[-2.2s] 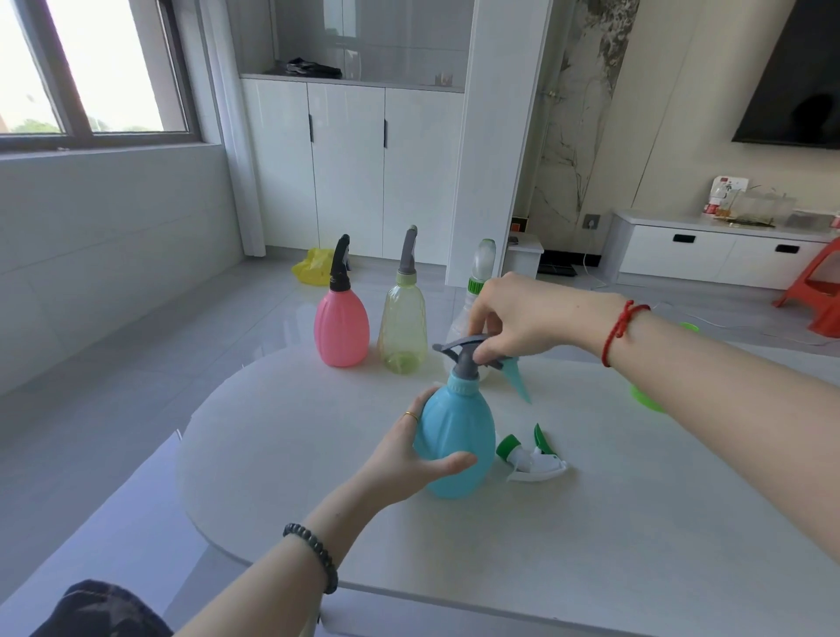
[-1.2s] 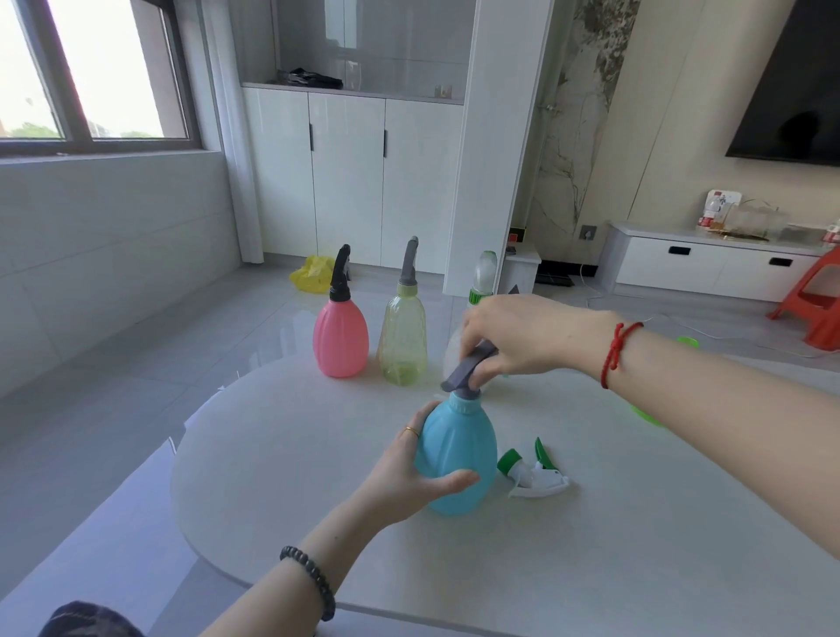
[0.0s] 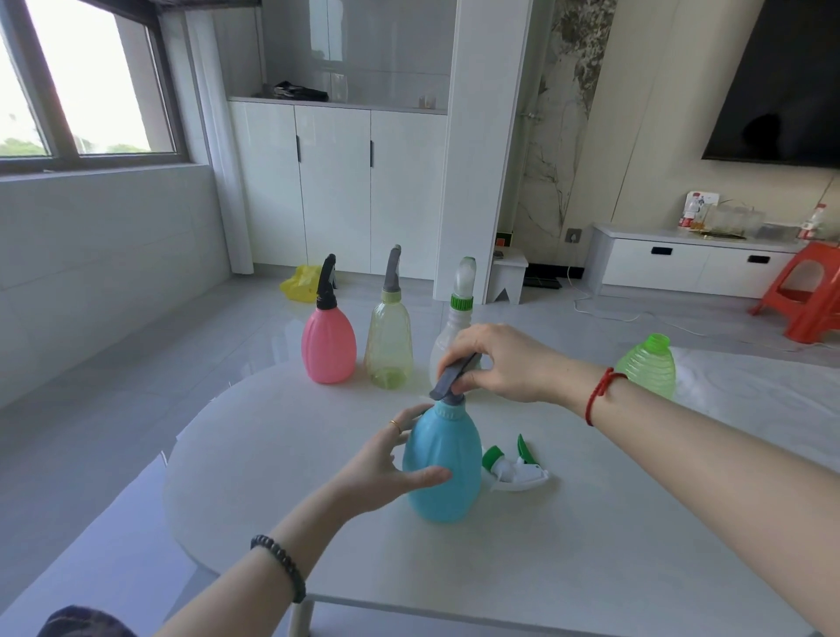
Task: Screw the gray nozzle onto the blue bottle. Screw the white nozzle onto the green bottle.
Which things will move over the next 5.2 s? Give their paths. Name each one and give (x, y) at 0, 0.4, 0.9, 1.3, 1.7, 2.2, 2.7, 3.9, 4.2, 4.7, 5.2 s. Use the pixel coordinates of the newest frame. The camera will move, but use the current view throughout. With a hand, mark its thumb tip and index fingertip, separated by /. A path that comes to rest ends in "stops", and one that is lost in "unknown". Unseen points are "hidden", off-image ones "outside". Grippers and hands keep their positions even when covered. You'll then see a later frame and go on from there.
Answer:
blue plastic bottle: (444, 462) (448, 463) (543, 358) (541, 362) (535, 368) stops
gray spray nozzle with blue trigger: (453, 377) (454, 372) (553, 279) (542, 301) stops
green ribbed bottle: (647, 370) (647, 370) (647, 370) (647, 370) (647, 370) (646, 376) (545, 388) (423, 454) stops
white spray nozzle with green collar: (516, 470) (516, 470) (516, 470) (516, 470) (516, 470) (516, 470) (516, 470) (559, 304) (523, 309) (442, 380) (430, 396)
left hand: (451, 472)/(439, 407) (450, 481)/(432, 412) (537, 372)/(514, 319) (536, 374)/(513, 336) (539, 376)/(508, 336) (549, 397)/(533, 355) (538, 410)/(498, 340) (447, 492)/(414, 425) stops
right hand: (450, 384)/(431, 376) (465, 482)/(478, 402) (525, 398)/(556, 330) (527, 392)/(551, 342) (565, 382)/(591, 336) (624, 376)/(672, 351) (527, 411)/(544, 352) (520, 303)/(534, 318) (482, 324)/(505, 330) (441, 399)/(417, 385) (433, 397)/(402, 396)

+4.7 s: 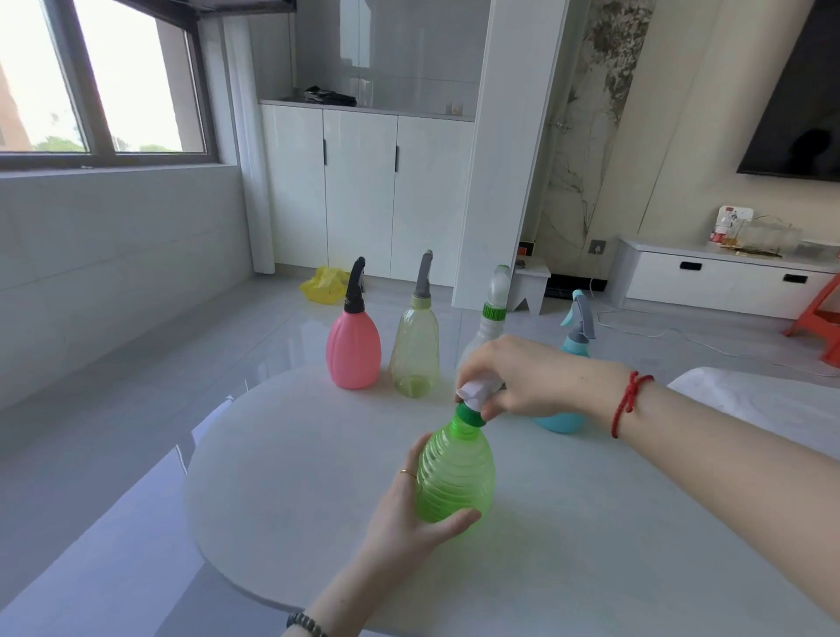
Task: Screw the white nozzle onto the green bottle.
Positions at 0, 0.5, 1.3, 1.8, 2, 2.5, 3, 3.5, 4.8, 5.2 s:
white spray nozzle with green collar: (478, 394) (464, 411) (475, 389) (484, 390) (481, 389) (481, 390) (485, 389) (480, 392) (479, 390) (472, 391)
left hand: (481, 515)/(440, 432) (483, 513)/(443, 433) (484, 515)/(439, 435) (500, 367)/(522, 359) (500, 364)/(514, 354) (496, 368)/(506, 352) (496, 373)/(509, 354) (494, 374)/(505, 353) (503, 377)/(498, 351) (446, 383)/(439, 355)
right hand: (477, 414)/(452, 398) (469, 412)/(435, 409) (445, 426)/(456, 424) (442, 424)/(466, 419) (440, 422)/(466, 418) (451, 423)/(452, 408) (457, 426)/(457, 420) (442, 431)/(464, 425) (464, 424)/(449, 419) (452, 427)/(453, 418)

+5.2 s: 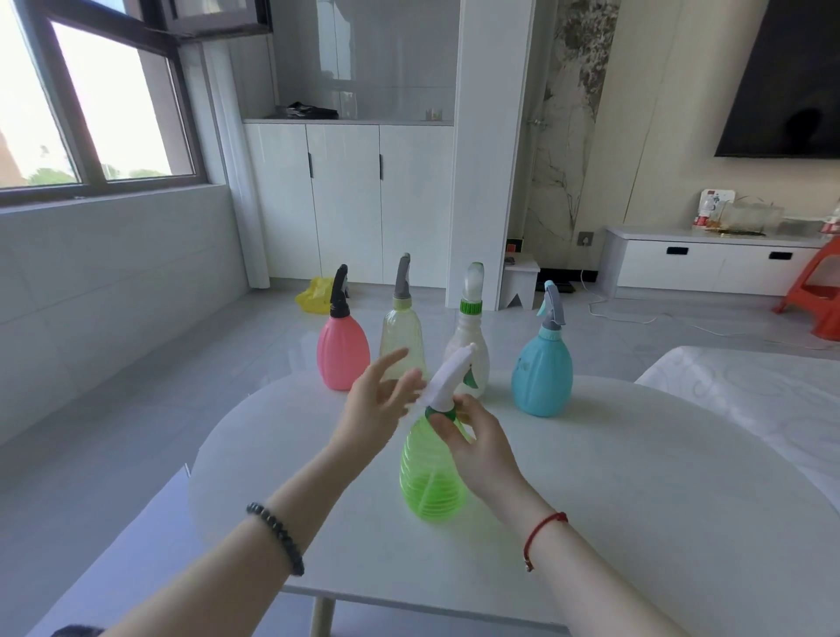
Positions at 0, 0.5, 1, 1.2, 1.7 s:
green ribbed bottle: (433, 472) (437, 468) (525, 448) (601, 430) (631, 386)
white spray nozzle with green collar: (448, 380) (450, 380) (550, 377) (617, 352) (647, 322)
left hand: (420, 372)/(414, 349) (457, 494)/(430, 424) (553, 482)/(508, 406) (613, 457)/(573, 384) (631, 416)/(602, 362)
right hand: (429, 413)/(430, 405) (431, 411)/(436, 406) (508, 447)/(542, 413) (588, 422)/(613, 395) (628, 377)/(645, 359)

